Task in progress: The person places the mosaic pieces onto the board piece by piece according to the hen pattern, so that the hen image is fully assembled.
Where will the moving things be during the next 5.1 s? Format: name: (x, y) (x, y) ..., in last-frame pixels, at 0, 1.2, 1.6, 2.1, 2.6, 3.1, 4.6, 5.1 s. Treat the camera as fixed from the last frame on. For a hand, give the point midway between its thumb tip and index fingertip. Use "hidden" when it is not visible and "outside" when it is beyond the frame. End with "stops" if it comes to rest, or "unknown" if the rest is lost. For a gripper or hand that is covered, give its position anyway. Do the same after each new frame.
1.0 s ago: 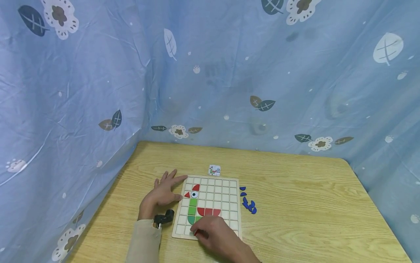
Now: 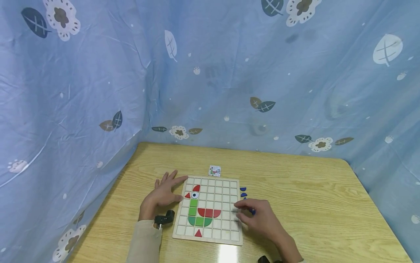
blue half-circle mosaic piece: (253, 212) (263, 220) (263, 220) (240, 203) (214, 202) (209, 205) stops
right hand: (237, 213) (263, 221) (261, 221) (239, 205) (213, 204) (207, 207) (260, 212) (263, 211)

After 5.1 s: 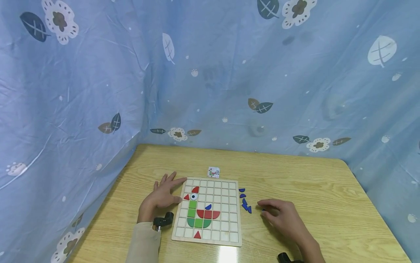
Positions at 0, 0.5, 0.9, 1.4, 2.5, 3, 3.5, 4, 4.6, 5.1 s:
blue half-circle mosaic piece: hidden (266, 219) (265, 218) (252, 205) (217, 201) (219, 200) (224, 199) stops
right hand: (262, 211) (268, 219) (264, 219) (249, 208) (215, 203) (218, 203) (223, 202) (217, 202) (205, 210) (212, 208)

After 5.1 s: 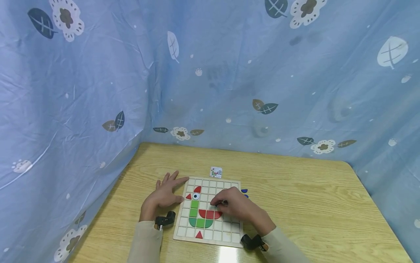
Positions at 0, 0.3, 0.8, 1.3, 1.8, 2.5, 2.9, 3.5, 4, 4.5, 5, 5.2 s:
blue half-circle mosaic piece: hidden hidden hidden hidden (259, 215) (257, 212) (256, 209) (230, 208) (226, 209) stops
right hand: (215, 208) (216, 212) (219, 208) (244, 207) (259, 216) (255, 216) (254, 213) (229, 211) (224, 212) (224, 212) (244, 210) (250, 215)

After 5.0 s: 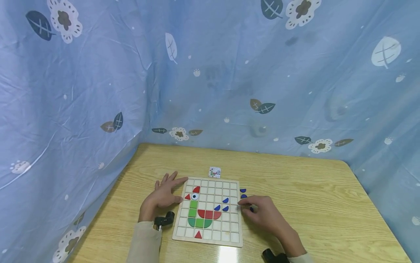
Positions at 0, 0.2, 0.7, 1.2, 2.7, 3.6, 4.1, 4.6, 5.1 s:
blue half-circle mosaic piece: hidden hidden (258, 215) (258, 220) (226, 218) stops
blue half-circle mosaic piece: (245, 202) (245, 202) (245, 202) (245, 202) (245, 202) (245, 203) (252, 211) (251, 207) (242, 200)
right hand: (243, 209) (249, 214) (257, 216) (258, 221) (224, 221) (241, 206) (251, 213) (249, 209) (241, 203)

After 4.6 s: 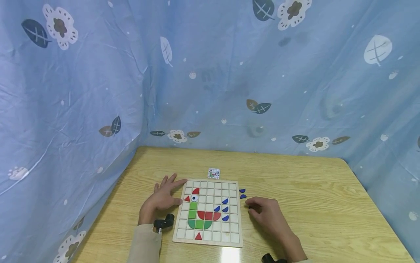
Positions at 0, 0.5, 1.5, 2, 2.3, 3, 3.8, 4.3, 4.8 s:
blue half-circle mosaic piece: (250, 207) (241, 200) (232, 201) stops
blue half-circle mosaic piece: (243, 197) hidden hidden (243, 197) (249, 205) (250, 209) (247, 206) (252, 207) (236, 207)
right hand: (249, 209) (240, 203) (232, 202) (243, 198) (248, 206) (250, 212) (246, 207) (250, 209) (235, 209)

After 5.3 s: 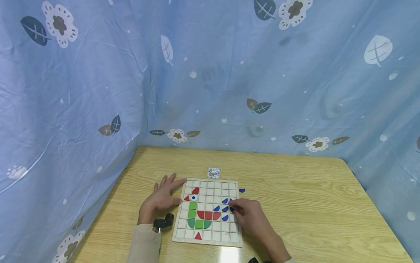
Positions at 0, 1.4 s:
right hand: (232, 210) (240, 192)

